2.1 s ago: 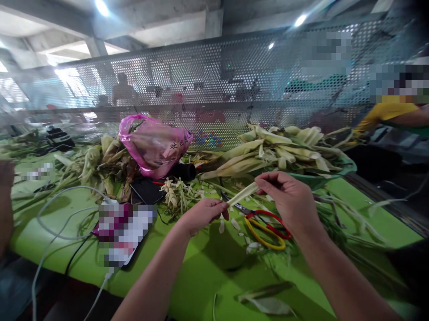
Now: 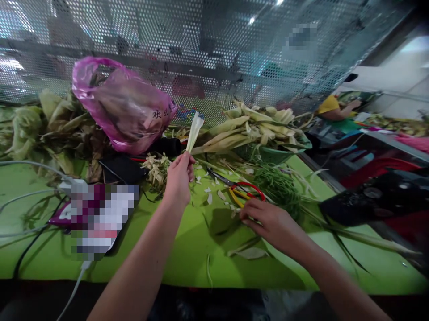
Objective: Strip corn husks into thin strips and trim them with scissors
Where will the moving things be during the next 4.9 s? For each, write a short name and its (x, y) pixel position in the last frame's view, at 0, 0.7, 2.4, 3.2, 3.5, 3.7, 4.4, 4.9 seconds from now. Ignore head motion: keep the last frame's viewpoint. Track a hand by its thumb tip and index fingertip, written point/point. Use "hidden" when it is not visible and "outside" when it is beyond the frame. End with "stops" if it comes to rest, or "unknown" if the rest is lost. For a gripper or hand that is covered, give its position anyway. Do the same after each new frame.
pale corn husk strip bunch: (194, 135) (203, 134) (180, 127) (182, 126) (176, 129) (188, 133) (185, 129) (208, 136)
left hand: (190, 150)/(191, 163) (199, 152)/(200, 165) (183, 142)/(190, 152) (184, 143)/(193, 154) (181, 143)/(187, 155) (188, 146)/(193, 159) (188, 144)/(192, 158) (205, 151)/(211, 162)
right hand: (246, 218)/(241, 220) (259, 172)/(259, 168) (270, 187)/(267, 187) (220, 161)/(224, 166) (263, 145)/(264, 146) (285, 139)/(291, 142) (222, 171)/(224, 174) (223, 171)/(223, 174)

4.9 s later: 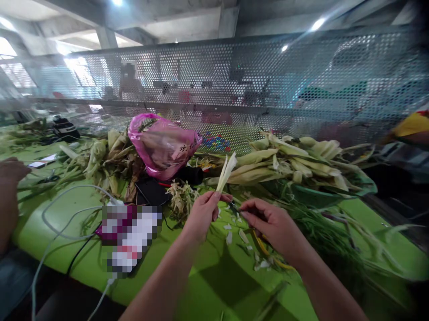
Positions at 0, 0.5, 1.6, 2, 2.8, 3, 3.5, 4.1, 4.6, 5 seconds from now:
pale corn husk strip bunch: (225, 176) (244, 187) (245, 203) (312, 254) (265, 239) (287, 245) (293, 252) (301, 261) (298, 262) (295, 263)
left hand: (222, 190)/(228, 201) (234, 201)/(234, 214) (225, 211)/(225, 221) (247, 229)/(238, 245) (237, 227)/(241, 235) (244, 221)/(243, 229) (225, 208)/(225, 216) (250, 228)/(250, 238) (224, 210)/(225, 218) (252, 230)/(252, 238)
right hand: (241, 213)/(242, 215) (240, 209)/(241, 210) (253, 221)/(253, 224) (262, 216)/(262, 221) (250, 219)/(249, 223) (256, 211)/(255, 215) (234, 218)/(235, 228) (257, 206)/(258, 211) (232, 223)/(235, 235) (261, 204)/(260, 208)

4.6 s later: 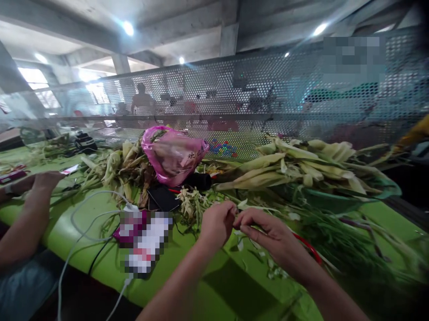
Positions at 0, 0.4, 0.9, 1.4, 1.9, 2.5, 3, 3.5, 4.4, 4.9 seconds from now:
pale corn husk strip bunch: (310, 262) (307, 264) (255, 200) (249, 185) (257, 190) (257, 189) (246, 216) (247, 220) (242, 243) (248, 243)
left hand: (234, 214)/(235, 222) (261, 231)/(262, 241) (232, 202)/(237, 207) (233, 200)/(234, 203) (243, 208)/(240, 209) (244, 209)/(243, 209) (243, 216)/(247, 220) (242, 218)/(250, 215) (249, 220)/(241, 216) (252, 221)/(245, 218)
right hand: (241, 225)/(245, 236) (270, 207)/(270, 211) (239, 229)/(245, 240) (264, 211)/(257, 203) (246, 213)/(250, 206) (248, 212)/(251, 203) (253, 212)/(248, 212) (254, 214)/(246, 213) (250, 214)/(251, 209) (253, 209)/(255, 208)

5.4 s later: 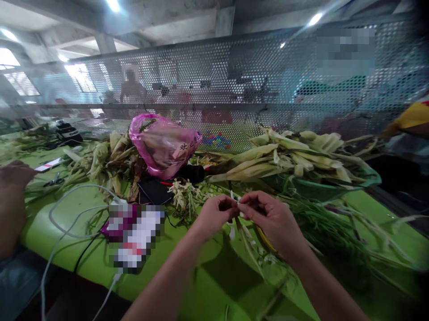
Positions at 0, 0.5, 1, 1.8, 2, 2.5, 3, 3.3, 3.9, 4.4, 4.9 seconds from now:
pale corn husk strip bunch: (244, 232) (249, 229) (243, 227) (245, 219) (241, 218) (244, 212) (243, 210) (242, 210) (235, 205) (224, 203) (229, 224)
left hand: (243, 210)/(236, 210) (238, 206)/(233, 204) (230, 212)/(231, 206) (233, 211)/(232, 206) (230, 212)/(233, 206) (232, 206)/(236, 205) (235, 208)/(235, 206) (234, 209)/(235, 205) (228, 192)/(221, 198) (233, 200)/(223, 200) (243, 205)/(229, 204)
right hand: (239, 204)/(240, 203) (240, 209)/(239, 209) (237, 213)/(238, 215) (236, 209)/(236, 209) (237, 210)/(237, 213) (237, 207)/(236, 204) (242, 207)/(243, 208) (239, 206)/(238, 205) (238, 205)/(244, 209) (239, 201)/(242, 208) (239, 202)/(241, 206)

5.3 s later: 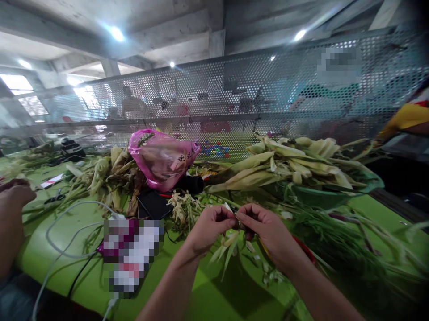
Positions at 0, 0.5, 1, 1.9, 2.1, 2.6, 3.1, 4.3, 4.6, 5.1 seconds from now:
pale corn husk strip bunch: (230, 240) (217, 234) (221, 240) (230, 249) (233, 251) (237, 245) (221, 236) (228, 238) (234, 241) (231, 235)
left hand: (243, 221)/(233, 220) (236, 215)/(226, 212) (237, 217)/(228, 215) (231, 227)/(231, 219) (234, 225)/(232, 221) (236, 220)/(231, 221) (235, 218)/(228, 215) (230, 218)/(235, 217) (231, 217)/(232, 217) (237, 220)/(233, 218)
right hand: (235, 213)/(239, 218) (234, 228)/(233, 215) (240, 216)/(240, 215) (235, 219)/(236, 219) (234, 218)/(236, 219) (238, 212)/(236, 212) (234, 218)/(233, 218) (237, 217)/(239, 221) stops

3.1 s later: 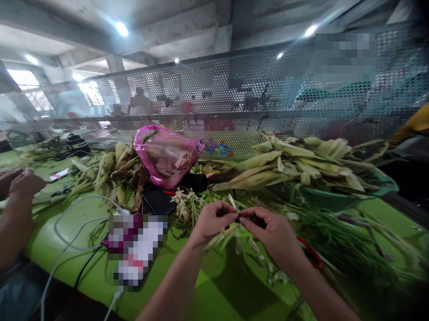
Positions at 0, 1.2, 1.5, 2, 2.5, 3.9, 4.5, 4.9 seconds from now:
pale corn husk strip bunch: (227, 235) (233, 238) (239, 240) (237, 235) (235, 231) (220, 197) (248, 219) (239, 212)
left hand: (241, 217)/(234, 214) (235, 217)/(241, 216) (237, 217)/(237, 216) (243, 219)/(239, 217) (243, 216)/(242, 213) (231, 204)/(226, 206) (260, 228)/(254, 238) (248, 219)/(245, 217)
right hand: (240, 218)/(239, 217) (244, 216)/(245, 221) (244, 217)/(244, 219) (245, 216)/(245, 219) (243, 215)/(244, 219) (253, 214)/(259, 223) (267, 213)/(277, 226) (260, 214)/(267, 226)

